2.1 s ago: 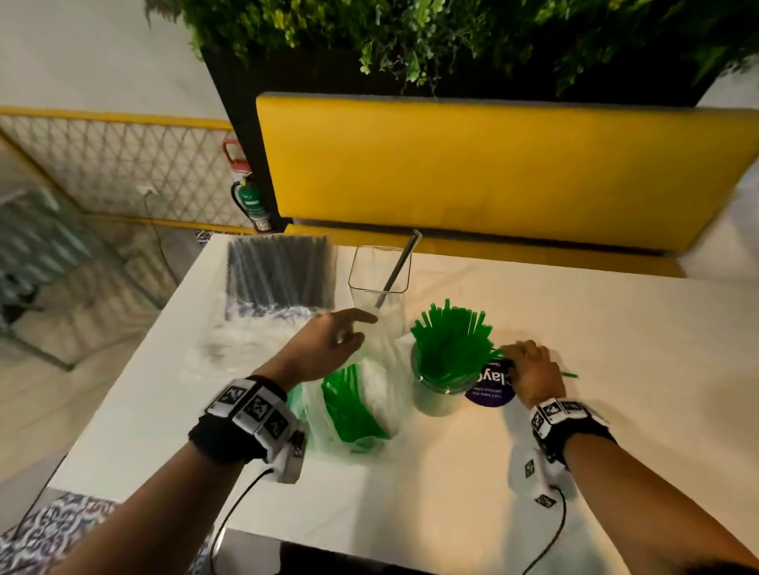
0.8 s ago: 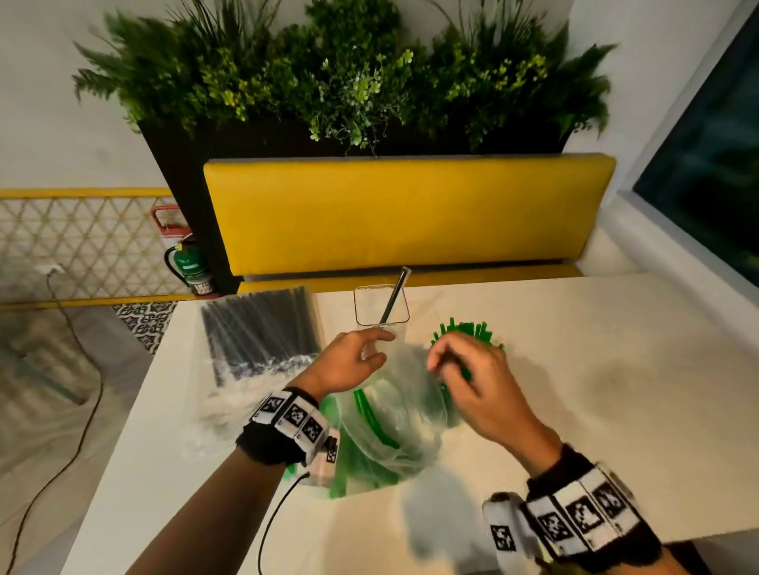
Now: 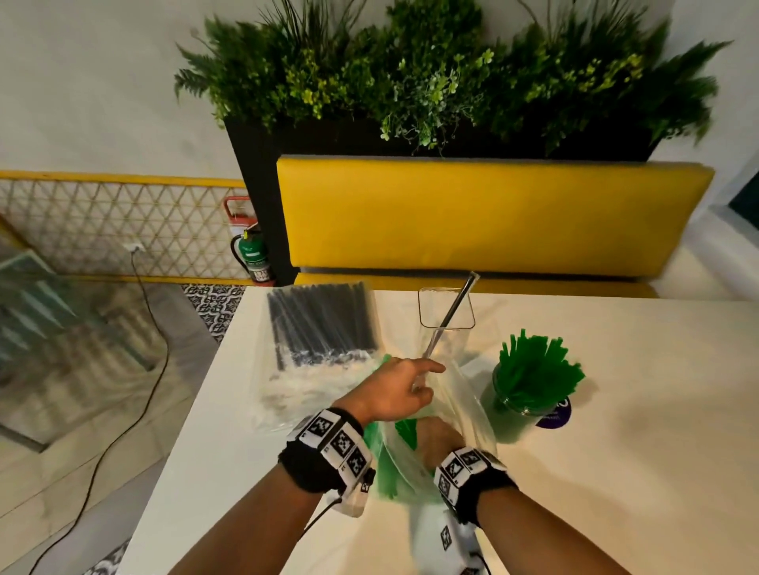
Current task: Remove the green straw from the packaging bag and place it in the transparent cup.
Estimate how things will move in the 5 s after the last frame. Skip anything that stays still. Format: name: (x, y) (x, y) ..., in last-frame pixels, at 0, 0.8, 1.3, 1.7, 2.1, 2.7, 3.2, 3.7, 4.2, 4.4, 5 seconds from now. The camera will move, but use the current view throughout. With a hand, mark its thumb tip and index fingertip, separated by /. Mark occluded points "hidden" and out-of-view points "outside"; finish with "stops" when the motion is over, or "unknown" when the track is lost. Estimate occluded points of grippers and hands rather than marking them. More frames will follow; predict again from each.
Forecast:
large bunch of green straws: (406, 433) (445, 440) (480, 446) (688, 366) (629, 330) (593, 316) (578, 306) (587, 299) (576, 299) (563, 300) (556, 317)
single green straw: hidden hidden hidden hidden hidden hidden hidden hidden hidden (615, 321) (601, 313)
clear plastic bag for green straws: (427, 429) (432, 422) (424, 428) (434, 436) (453, 437) (447, 439) stops
left hand: (432, 388)/(447, 364) (440, 387)/(458, 363) (428, 374)/(443, 349) (434, 377)/(449, 357) (479, 389)/(483, 358) (485, 392)/(488, 359) (484, 391)/(488, 358) (490, 396)/(488, 359) stops
right hand: (417, 438)/(423, 427) (417, 411)/(419, 397) (513, 485)/(505, 446) (637, 403)/(661, 383) (580, 338)/(596, 332) (548, 329)/(561, 320) (536, 320)/(547, 314) (570, 304)/(554, 313) (547, 312)/(547, 312) (540, 314)/(541, 316) (535, 321)/(552, 302)

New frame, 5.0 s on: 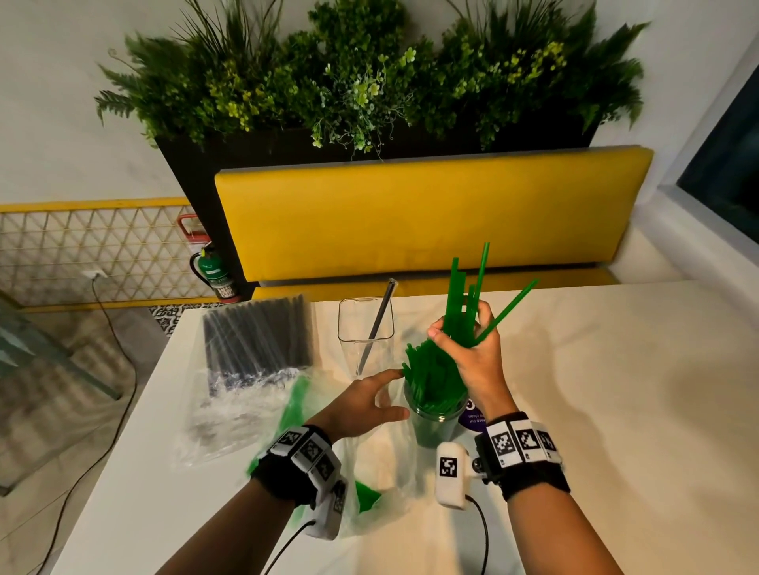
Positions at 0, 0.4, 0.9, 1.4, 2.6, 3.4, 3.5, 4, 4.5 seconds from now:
large bunch of green straws: (459, 322) (452, 351) (444, 361) (434, 370) (431, 375) (456, 359) (454, 356) (442, 381) (442, 381)
single green straw: (500, 315) (505, 327) (487, 447) (487, 447) (487, 447) (487, 447) (487, 447) (487, 447) (522, 478)
left hand: (406, 410)/(403, 370) (408, 408)/(405, 370) (415, 414)/(413, 368) (415, 409)/(412, 366) (429, 431)/(417, 375) (439, 432)/(420, 373) (438, 430)/(419, 372) (437, 430)/(417, 368) (384, 421)/(382, 370)
right hand: (431, 330)/(449, 309) (473, 313)/(443, 330) (473, 309)/(449, 314) (449, 343)/(439, 316) (396, 413)/(440, 342) (433, 359)/(460, 332) (427, 358)/(455, 326) (527, 344)/(519, 319) (522, 478)/(522, 475)

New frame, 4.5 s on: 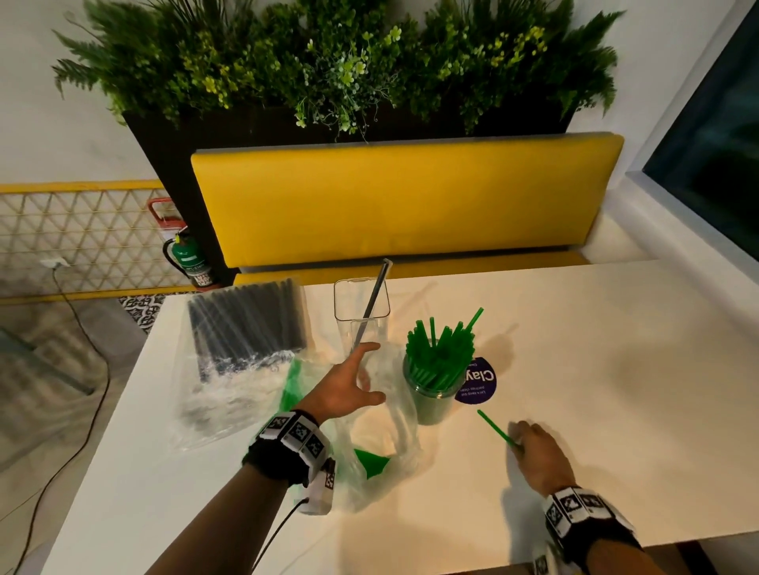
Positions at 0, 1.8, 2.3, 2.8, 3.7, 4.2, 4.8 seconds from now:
small bunch of green straws: hidden hidden hidden (311, 439) (471, 239) (440, 257) (438, 297)
clear plastic bag for green straws: (362, 433) (281, 428) (275, 432) (277, 411) (322, 418) (323, 415) (330, 415)
left hand: (385, 395)/(381, 347) (292, 383)/(307, 344) (285, 399)/(300, 358) (287, 387)/(299, 348) (309, 372)/(318, 338) (324, 364)/(335, 347) (325, 366)/(332, 349)
right hand: (512, 443)/(511, 441) (292, 435)/(309, 428) unknown

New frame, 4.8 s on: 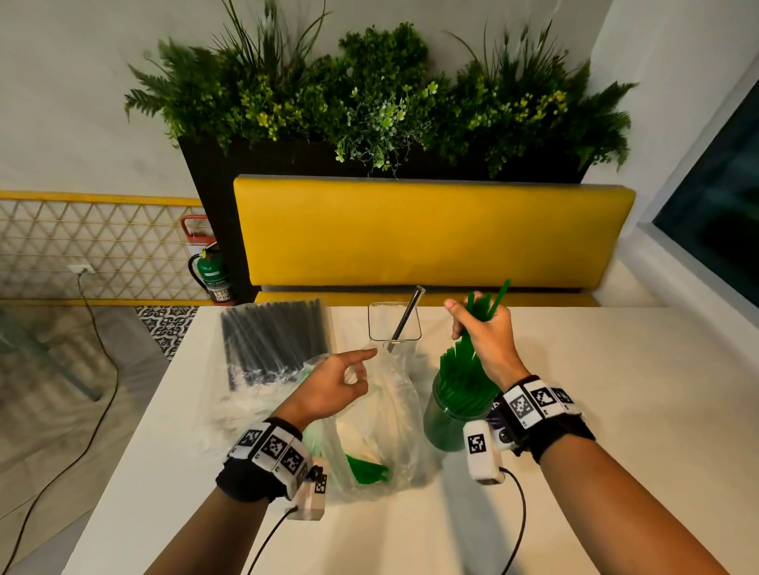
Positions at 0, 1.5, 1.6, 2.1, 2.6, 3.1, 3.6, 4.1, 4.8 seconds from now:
bunch of green straws: (368, 471) (368, 471) (368, 471) (315, 443) (368, 448) (447, 408) (521, 272) (498, 322) hidden
clear plastic bag for green straws: (371, 427) (354, 426) (351, 429) (337, 438) (338, 420) (354, 442) (355, 436) (364, 427) (366, 420)
left hand: (365, 380)/(371, 365) (342, 393)/(367, 351) (339, 396)/(366, 354) (336, 413)/(356, 363) (360, 415)/(381, 366) (345, 389)/(359, 355) (353, 389)/(367, 353) (360, 378)/(374, 345) (362, 377)/(375, 343)
right hand: (449, 302)/(455, 317) (346, 433)/(332, 430) (325, 448)/(329, 433) (333, 443)/(335, 437) (341, 450)/(340, 433) (471, 453)/(480, 428) (472, 291)/(477, 294) (455, 314)/(468, 310) (471, 311)/(456, 295)

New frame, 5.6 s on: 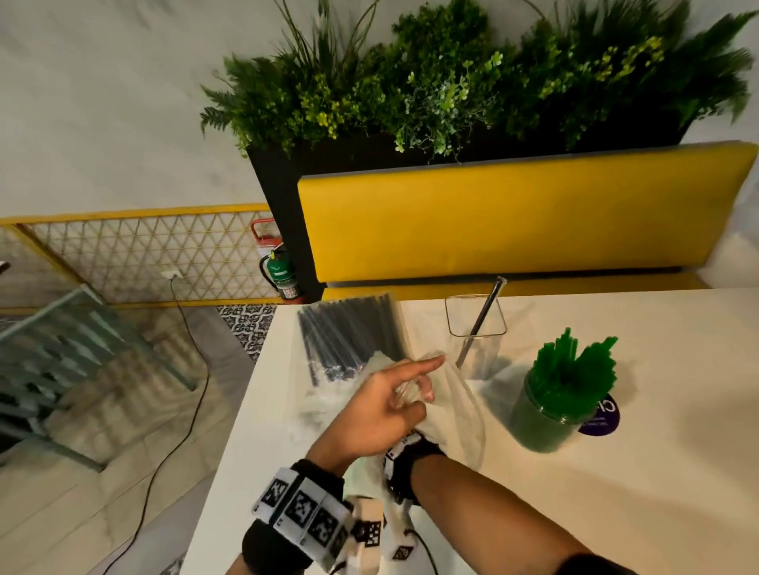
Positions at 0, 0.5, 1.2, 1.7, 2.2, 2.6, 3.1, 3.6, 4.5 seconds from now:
thin bunch of green straws: hidden hidden (436, 416) (439, 412) (472, 420) (567, 396) (628, 277) (598, 334) hidden
clear plastic bag for green straws: (433, 415) (392, 418) (451, 404) (421, 388) (411, 403) (410, 391) (390, 467) stops
left hand: (416, 399)/(441, 354) (390, 416)/(414, 361) (442, 435)/(440, 357) (404, 440)/(392, 337) (377, 426)/(366, 332) (373, 427)/(369, 327) (452, 435)/(438, 350) (465, 434)/(438, 358) (448, 470)/(418, 408)

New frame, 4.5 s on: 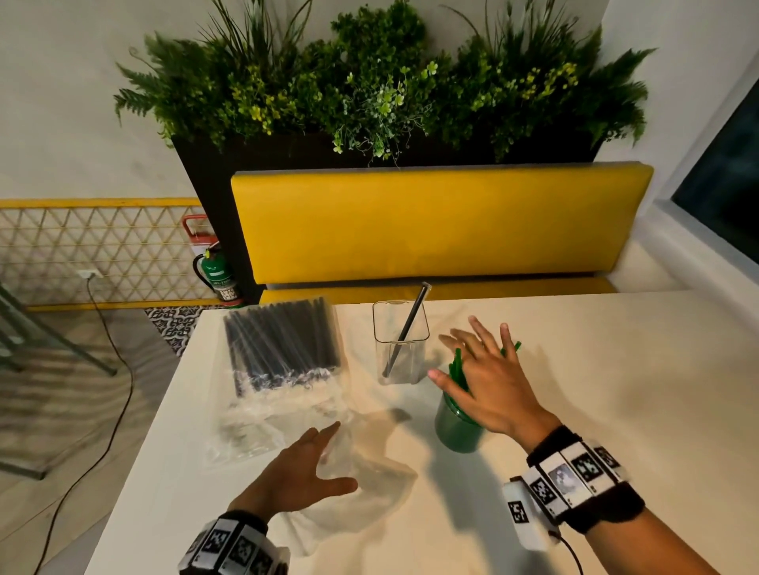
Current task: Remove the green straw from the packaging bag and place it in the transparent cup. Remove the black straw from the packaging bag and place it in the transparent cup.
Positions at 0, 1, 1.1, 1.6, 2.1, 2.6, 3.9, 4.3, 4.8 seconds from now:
clear bag of black straws: (281, 359) (281, 359) (281, 359) (267, 353) (242, 337) (273, 371) (276, 376) (270, 382) (294, 400)
left hand: (360, 482)/(340, 418) (255, 407)/(256, 400) (227, 414)/(222, 406) (206, 423)/(201, 404) (149, 308)/(157, 303) (239, 301)/(229, 269) (149, 331)/(169, 322) (167, 330)/(186, 321) (301, 339)/(282, 339)
right hand: (434, 370)/(440, 339) (313, 372)/(317, 369) (322, 385)/(340, 378) (328, 369)/(333, 364) (335, 285)/(321, 276) (340, 311)/(334, 310) (350, 309)/(344, 275) (271, 342)/(273, 338) (299, 294)/(301, 298)

